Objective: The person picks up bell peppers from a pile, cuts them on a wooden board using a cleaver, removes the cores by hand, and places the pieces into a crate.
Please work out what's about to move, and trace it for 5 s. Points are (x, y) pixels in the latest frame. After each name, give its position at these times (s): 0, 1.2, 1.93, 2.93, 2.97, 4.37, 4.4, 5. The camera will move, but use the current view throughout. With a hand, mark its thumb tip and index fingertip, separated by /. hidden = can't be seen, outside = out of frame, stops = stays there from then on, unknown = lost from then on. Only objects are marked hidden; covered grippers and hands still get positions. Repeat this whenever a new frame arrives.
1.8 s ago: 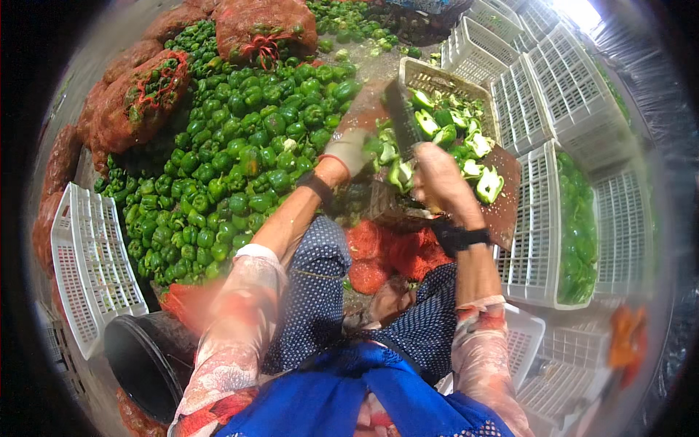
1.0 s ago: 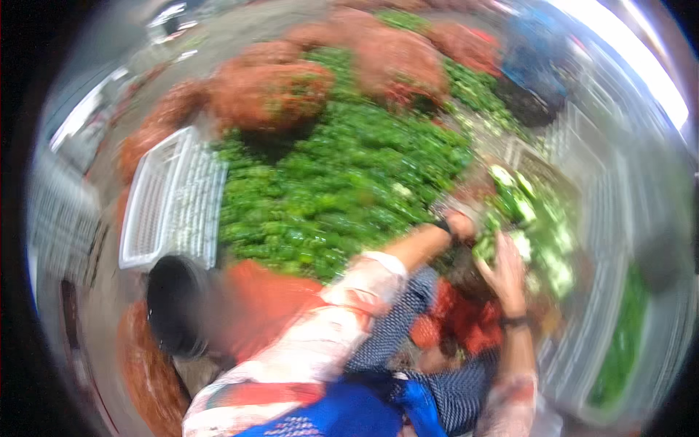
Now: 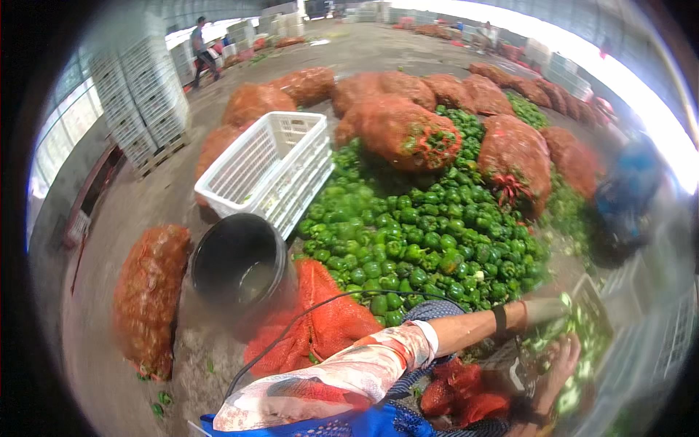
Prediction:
green bell pepper half: hidden hidden (546, 332) (544, 304) (544, 308) outside outside hidden
left hand: (566, 312)/(567, 316) (556, 327)/(557, 317) (547, 327)/(553, 323) (552, 290)/(555, 288) (551, 291)/(554, 291) (553, 312)/(553, 312) stops
right hand: (565, 339)/(570, 331) (542, 327)/(548, 312) (542, 336)/(554, 316) (547, 332)/(569, 316) (545, 332)/(569, 314) outside outside (543, 366)/(557, 360)

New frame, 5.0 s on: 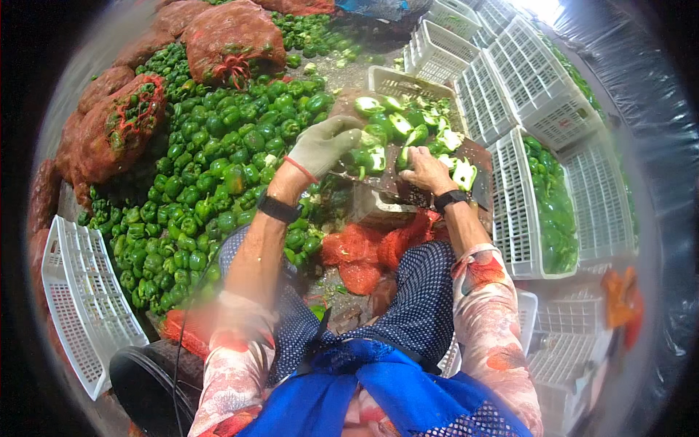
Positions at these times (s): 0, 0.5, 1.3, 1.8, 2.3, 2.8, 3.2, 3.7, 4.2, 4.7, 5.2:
green bell pepper half: (406, 157) (398, 117) (368, 129) (377, 136) (371, 138) (356, 118) (364, 147) (358, 150) (373, 163) (373, 155) (369, 155)
left hand: (357, 131)/(359, 125) (373, 124)/(381, 128) (374, 141)/(364, 122) (380, 146)/(362, 134) (368, 148)/(369, 129) (352, 123)/(346, 112) (363, 134)/(364, 128) (352, 115)/(369, 121) (369, 122)/(379, 131) (356, 157)/(362, 142) (354, 155)/(359, 140)
right hand: (407, 172)/(415, 155) (404, 145)/(409, 115) (371, 151)/(383, 117) (380, 147)/(381, 135) (377, 147)/(374, 143) (396, 139)/(408, 121) (363, 158)/(368, 154) (354, 184)/(359, 182) (378, 145)/(379, 140) (388, 144)/(383, 145) (398, 143)/(398, 130)

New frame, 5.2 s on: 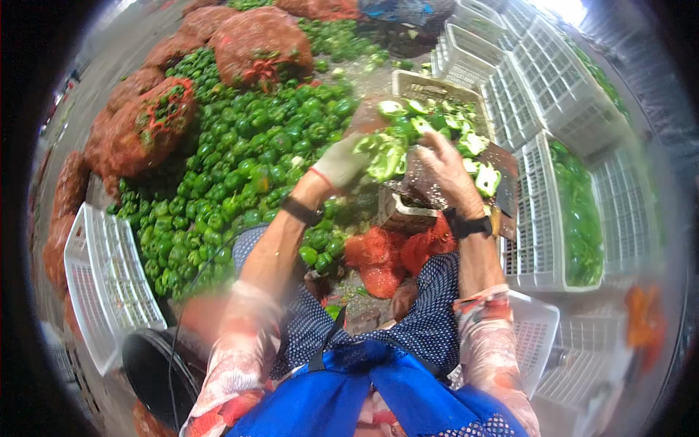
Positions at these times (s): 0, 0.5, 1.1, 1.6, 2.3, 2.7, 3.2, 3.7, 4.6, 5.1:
green bell pepper half: (383, 156) (547, 283) hidden hidden hidden hidden hidden hidden hidden hidden
green bell pepper half: (487, 179) (487, 179) (485, 180) (465, 157) (368, 118) (367, 137) (363, 152) (367, 156) (362, 148) (537, 339)
left hand: (372, 157)/(379, 142) (370, 153)/(374, 131) (387, 162)/(391, 149) (418, 158)/(421, 152) (378, 132)/(363, 103) (382, 160)/(365, 112) (380, 179)/(367, 123) (380, 183)/(370, 128) (377, 170)/(381, 128) (360, 138)/(363, 120)
right hand: (415, 145)/(417, 132) (556, 273)/(561, 263) (494, 177)/(500, 172) (478, 161)/(480, 144) (381, 129)/(376, 120) (377, 136)/(370, 127) (369, 146)/(362, 132) (373, 150)/(362, 138) (361, 170)/(373, 146) (546, 308)/(558, 299)

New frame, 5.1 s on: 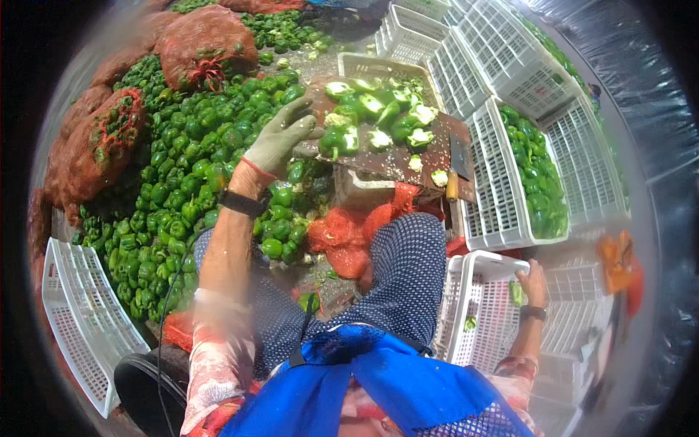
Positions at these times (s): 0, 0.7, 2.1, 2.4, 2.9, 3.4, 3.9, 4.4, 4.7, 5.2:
green bell pepper half: (419, 139) (421, 139) (315, 119) (313, 121) (291, 121) (496, 181) hidden hidden hidden hidden
green bell pepper half: (403, 128) (403, 128) (403, 128) (403, 128) (403, 128) (403, 128) (403, 128) (402, 133) (420, 126) (329, 117)
left hand: (311, 117)/(312, 101) (333, 124)/(334, 113) (306, 111)/(317, 103) (308, 112)/(318, 103) (273, 100)/(307, 101) (303, 99)/(308, 98) (319, 116)/(324, 107) (331, 121)/(333, 112) (341, 128)/(342, 120) (316, 98)/(339, 100)
right hand: (518, 263)/(528, 253) (426, 146)/(424, 144) (311, 132)/(305, 123) (312, 131)/(307, 122) (346, 124)/(353, 101) (506, 185)/(503, 177) (464, 166)/(464, 157) (413, 142)/(403, 128) (416, 142)/(420, 121) (353, 118)/(355, 96)

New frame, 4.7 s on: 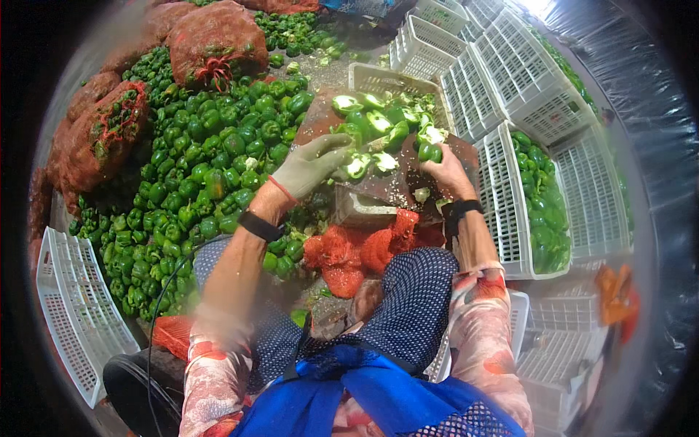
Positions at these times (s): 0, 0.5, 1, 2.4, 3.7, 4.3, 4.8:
green bell pepper half: (429, 152) (329, 144) (324, 147) (309, 140) (320, 161) (315, 156) (357, 148)
left hand: (344, 152)/(347, 142) (319, 118)/(344, 120) (318, 122)/(326, 113) (317, 140)/(318, 121) (313, 150)/(331, 141) (322, 125)/(327, 120) (316, 121)/(346, 126)
right hand: (423, 167)/(429, 144) (358, 144)/(362, 118) (332, 157)/(338, 134) (314, 160)/(317, 144) (312, 180)/(311, 146) (339, 164)/(346, 139) (358, 164)/(362, 146)

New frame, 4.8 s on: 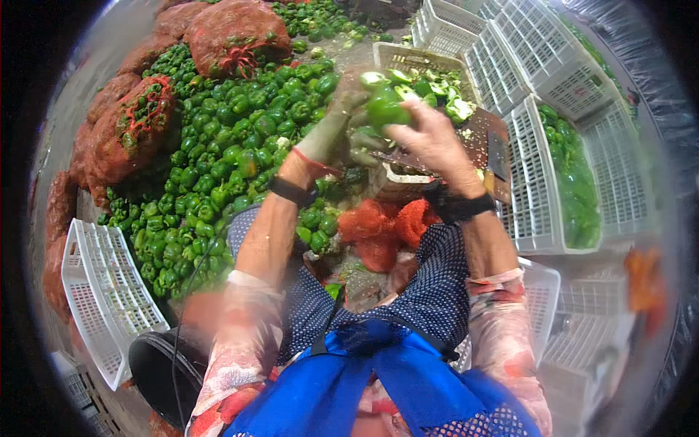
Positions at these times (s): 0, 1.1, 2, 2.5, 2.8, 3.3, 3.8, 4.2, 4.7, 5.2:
green bell pepper half: (460, 110) (460, 108) (351, 87) (362, 101) (368, 105) (358, 98) (530, 164) hidden hidden hidden
left hand: (347, 88)/(376, 95) (367, 111)/(371, 101) (363, 113)/(352, 82) (369, 124)/(359, 81) (358, 126)/(361, 87) (375, 119)/(369, 92) (356, 114)/(351, 83) (351, 114)/(353, 90) (326, 116)/(328, 93) (356, 122)/(360, 102)
right hand: (389, 129)/(392, 114) (448, 122)/(454, 113) (373, 110)/(371, 92) (377, 96)/(361, 88) (381, 98)/(373, 95) (395, 111)/(398, 100) (545, 171)/(542, 161) (516, 216)/(519, 203) (426, 149)/(421, 144) (435, 108)/(441, 104)

